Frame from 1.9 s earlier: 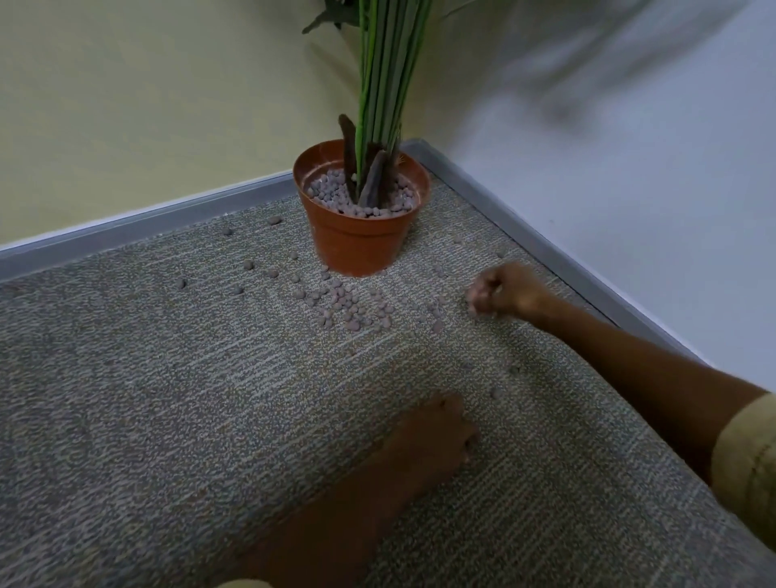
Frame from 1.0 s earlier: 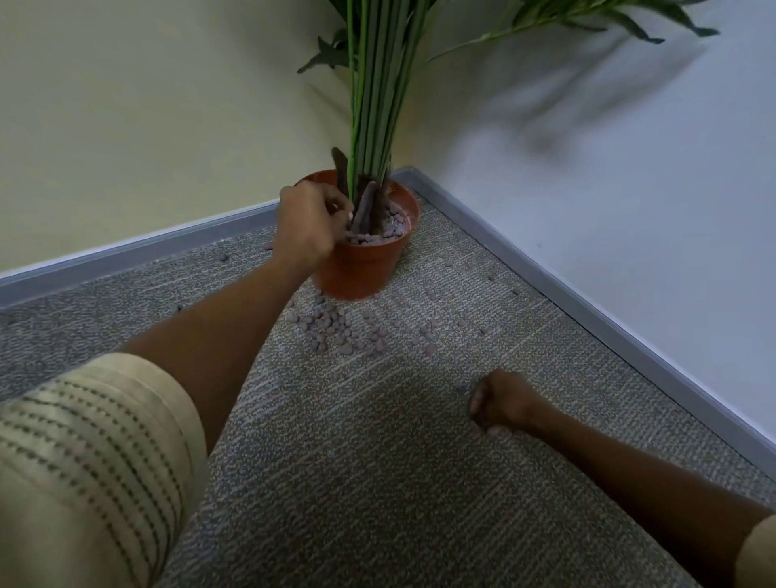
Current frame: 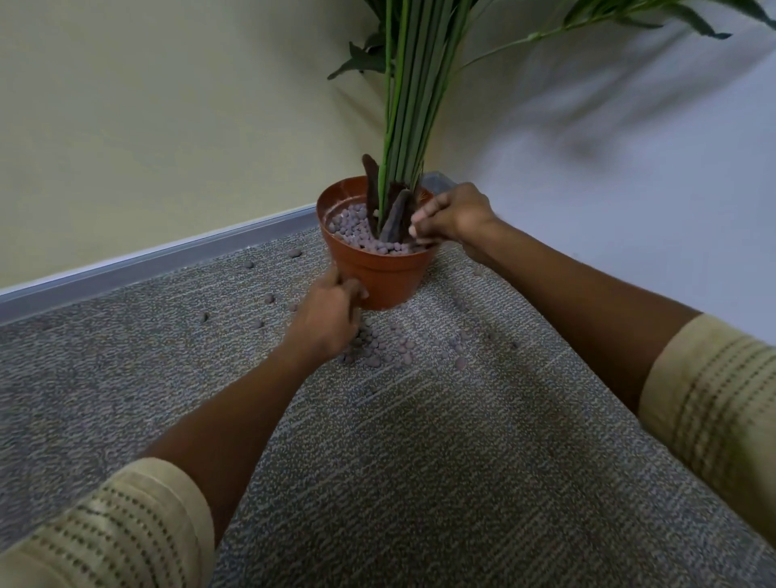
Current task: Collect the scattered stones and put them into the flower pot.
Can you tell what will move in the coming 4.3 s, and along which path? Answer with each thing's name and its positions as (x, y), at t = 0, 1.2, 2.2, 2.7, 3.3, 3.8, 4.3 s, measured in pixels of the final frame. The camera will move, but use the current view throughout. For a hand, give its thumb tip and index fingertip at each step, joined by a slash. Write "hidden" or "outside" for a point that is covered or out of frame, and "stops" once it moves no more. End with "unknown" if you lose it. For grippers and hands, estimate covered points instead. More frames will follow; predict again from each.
handful of gray pebbles: (404, 350) (408, 353) (424, 230) hidden hidden hidden hidden
handful of gray pebbles: (457, 348) (457, 348) (457, 348) (456, 343) (453, 346) (418, 209) hidden
handful of gray pebbles: (349, 352) (343, 358) (325, 307) (361, 355) (360, 363) (369, 358) (374, 360)
left hand: (352, 311)/(363, 296) (342, 351)/(353, 354) (320, 309)/(330, 301) (364, 365)/(358, 341) (352, 371)/(363, 373) (369, 361)/(372, 343) (372, 361)/(384, 357)
right hand: (414, 237)/(418, 225) (412, 368)/(405, 360) (428, 219)/(421, 211) (458, 368)/(457, 332) (451, 366)/(451, 357) (411, 218)/(415, 202) (437, 291)/(439, 282)

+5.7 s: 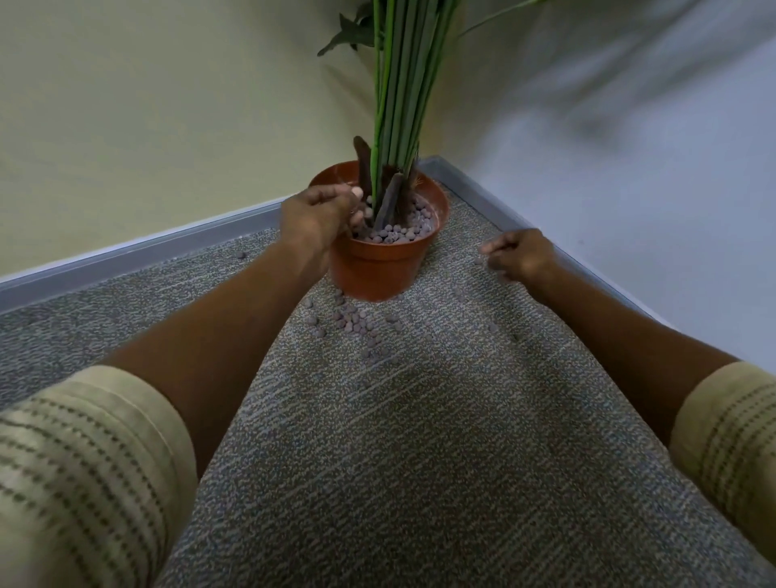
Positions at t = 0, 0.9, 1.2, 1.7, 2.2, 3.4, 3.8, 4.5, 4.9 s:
small dark pebble: (194, 310) (194, 310) (194, 310) (194, 310) (194, 310) hidden (189, 291) hidden hidden
small gray pebble: (262, 290) (262, 290) (262, 290) (262, 290) (262, 290) (262, 290) (262, 290) (260, 314) hidden
handful of gray pebbles: (316, 323) (331, 322) (333, 333) (339, 340) (327, 260) hidden hidden hidden hidden
handful of gray pebbles: (490, 256) (439, 314) (398, 315) (406, 326) (407, 242) hidden hidden hidden hidden
handful of gray pebbles: (370, 343) (370, 343) (370, 343) (370, 343) (370, 343) (366, 339) (371, 343) (357, 334) (318, 235)
handful of gray pebbles: hidden hidden hidden hidden hidden hidden hidden (268, 305) (271, 232)
left hand: (360, 195)/(357, 194) (323, 333)/(333, 310) (335, 337)/(336, 331) (334, 352)/(345, 350) (341, 261)/(345, 256) (192, 254)/(208, 249) (219, 313)/(212, 309) (268, 315)/(270, 315) (290, 219)/(291, 218)
right hand: (489, 263)/(487, 252) (434, 327)/(432, 320) (401, 324)/(383, 305) (411, 328)/(402, 328) (393, 258)/(391, 242) (372, 364)/(359, 359) (372, 360)/(365, 358) (362, 338)/(359, 341) (317, 253)/(310, 245)

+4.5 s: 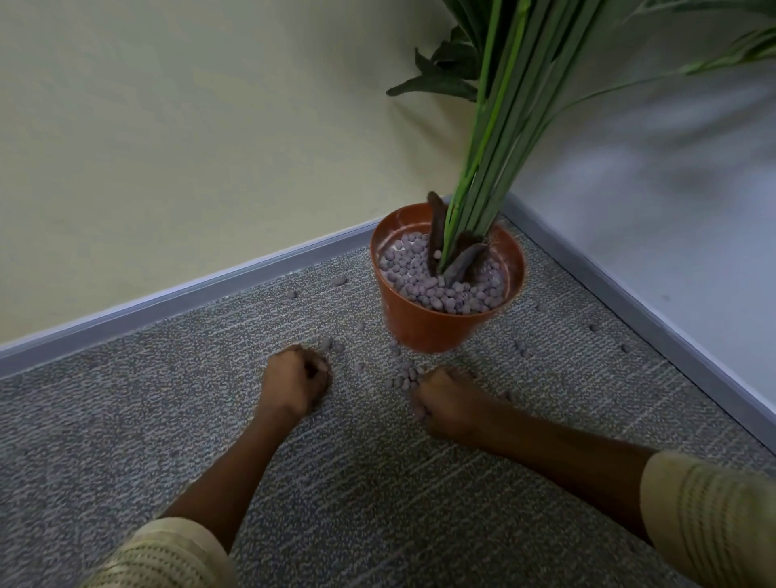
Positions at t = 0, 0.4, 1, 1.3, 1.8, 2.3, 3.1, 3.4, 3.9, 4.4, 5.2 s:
oval gray pebble: (341, 281) (341, 281) (341, 281) (341, 281) (341, 281) (341, 281) (341, 281) (341, 281) (339, 283) (337, 289) (334, 302)
handful of gray pebbles: (420, 404) (401, 330) (431, 292) (424, 305) hidden hidden hidden hidden hidden hidden hidden
handful of gray pebbles: (406, 378) (406, 378) (406, 378) (406, 378) (403, 380) (412, 372) (422, 262) (426, 261) hidden hidden hidden
handful of gray pebbles: (323, 356) (333, 293) (318, 342) (333, 346) (330, 339) (411, 257) hidden hidden hidden hidden hidden
handful of gray pebbles: hidden hidden hidden hidden hidden hidden (412, 388) (412, 388) (412, 388) (404, 391) (431, 382)
left hand: (322, 367)/(324, 367) (354, 279)/(354, 277) (327, 346)/(325, 332) (337, 350)/(340, 345) (336, 336)/(337, 328) (422, 245)/(421, 236) (278, 317)/(277, 304) (313, 314)/(309, 284) (333, 310)/(341, 279) (345, 319)/(353, 288) (341, 292)/(340, 287)
right hand: (423, 405)/(419, 405) (394, 340)/(387, 332) (425, 297)/(412, 289) (409, 310)/(402, 308) (433, 410)/(386, 382) (421, 383)/(401, 374) (416, 264)/(403, 246) (436, 262)/(411, 245) (411, 356)/(390, 344) (417, 411)/(387, 383) (418, 403)/(414, 389)

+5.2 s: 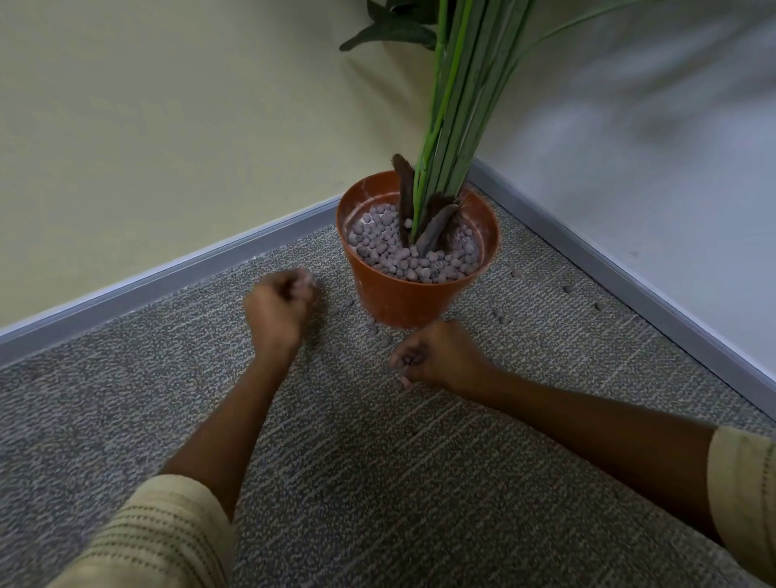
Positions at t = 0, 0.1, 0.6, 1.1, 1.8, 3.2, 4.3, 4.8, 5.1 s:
oval gray pebble: (303, 284) (307, 252) hidden hidden hidden hidden hidden hidden hidden
handful of gray pebbles: (412, 356) (411, 355) (424, 311) (444, 240) hidden hidden hidden hidden hidden
handful of gray pebbles: (377, 332) (377, 332) (377, 332) (377, 332) (380, 357) (394, 241) hidden hidden hidden
few gray pebbles: hidden hidden hidden hidden hidden (391, 334) (366, 325) (368, 328) (366, 337)
few gray pebbles: hidden hidden hidden hidden (440, 371) (495, 353) (448, 317) (450, 321) (458, 336)
left hand: (310, 272)/(309, 267) (321, 236)/(314, 229) (297, 269)/(304, 251) (351, 342)/(351, 329) (392, 368)/(395, 369) (416, 240)/(421, 238) (396, 341)/(372, 321) (376, 331)/(372, 329) (376, 343)/(379, 337)
right hand: (400, 380)/(395, 366) (400, 378)/(393, 364) (411, 329)/(399, 309) (439, 244)/(425, 220) (437, 393)/(435, 381) (494, 364)/(488, 362) (435, 329)/(445, 324) (440, 331)/(447, 329) (454, 353)/(455, 345)

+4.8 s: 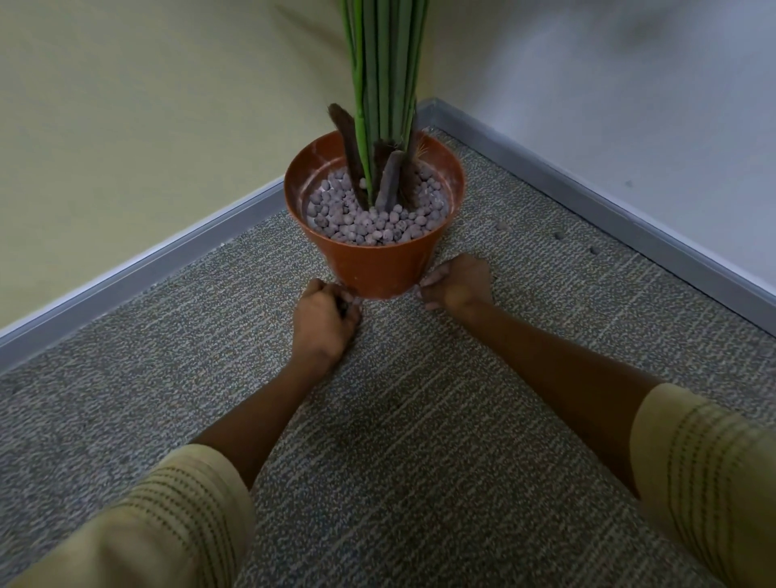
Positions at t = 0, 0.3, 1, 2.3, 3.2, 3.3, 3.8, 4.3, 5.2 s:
small dark pebble: (593, 250) (593, 250) (593, 250) (593, 250) (593, 250) (593, 250) (593, 250) (584, 242) (569, 230)
few gray pebbles: (347, 303) (345, 312) (339, 208) (330, 210) hidden hidden hidden hidden hidden
few gray pebbles: (430, 285) (440, 300) (482, 266) (426, 283) (481, 279) (476, 283) (519, 281) (512, 212) (578, 228)
left hand: (353, 305)/(349, 303) (353, 317)/(356, 310) (355, 206)/(353, 186) (356, 209)/(336, 188) (421, 324)/(416, 315) (446, 353)/(448, 343) (529, 414)/(565, 389) (496, 375)/(497, 367) (393, 214)/(392, 195)
right hand: (421, 297)/(429, 294) (438, 319)/(438, 309) (477, 270)/(474, 264) (413, 296)/(421, 294) (485, 289)/(469, 277) (482, 289)/(468, 280) (517, 292)/(513, 286) (505, 213)/(497, 200) (588, 241)/(570, 225)

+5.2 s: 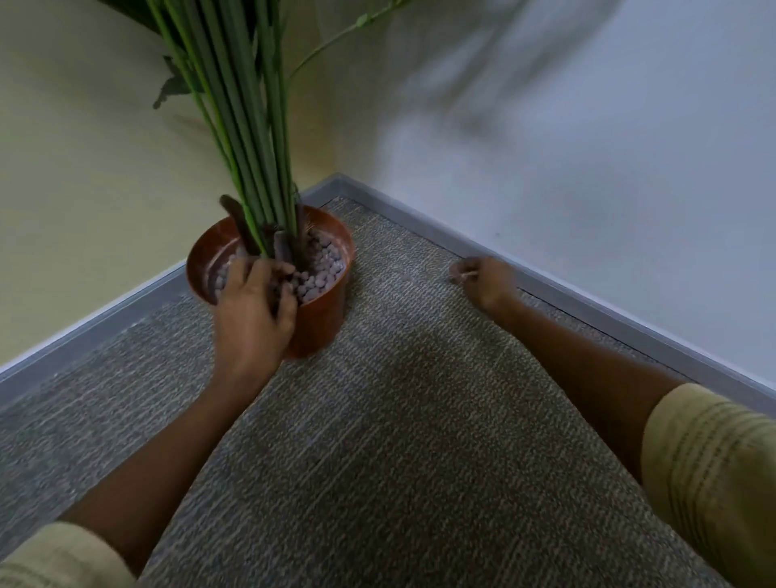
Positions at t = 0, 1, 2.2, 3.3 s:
few gray pebbles: (462, 274) (450, 283) (375, 189) hidden
left hand: (286, 282)/(285, 265) (399, 303)/(405, 269) (285, 276)/(288, 265) (282, 290)/(278, 272)
right hand: (471, 284)/(457, 271) (456, 294)/(448, 282) (372, 182)/(362, 177) (389, 243)/(376, 203)

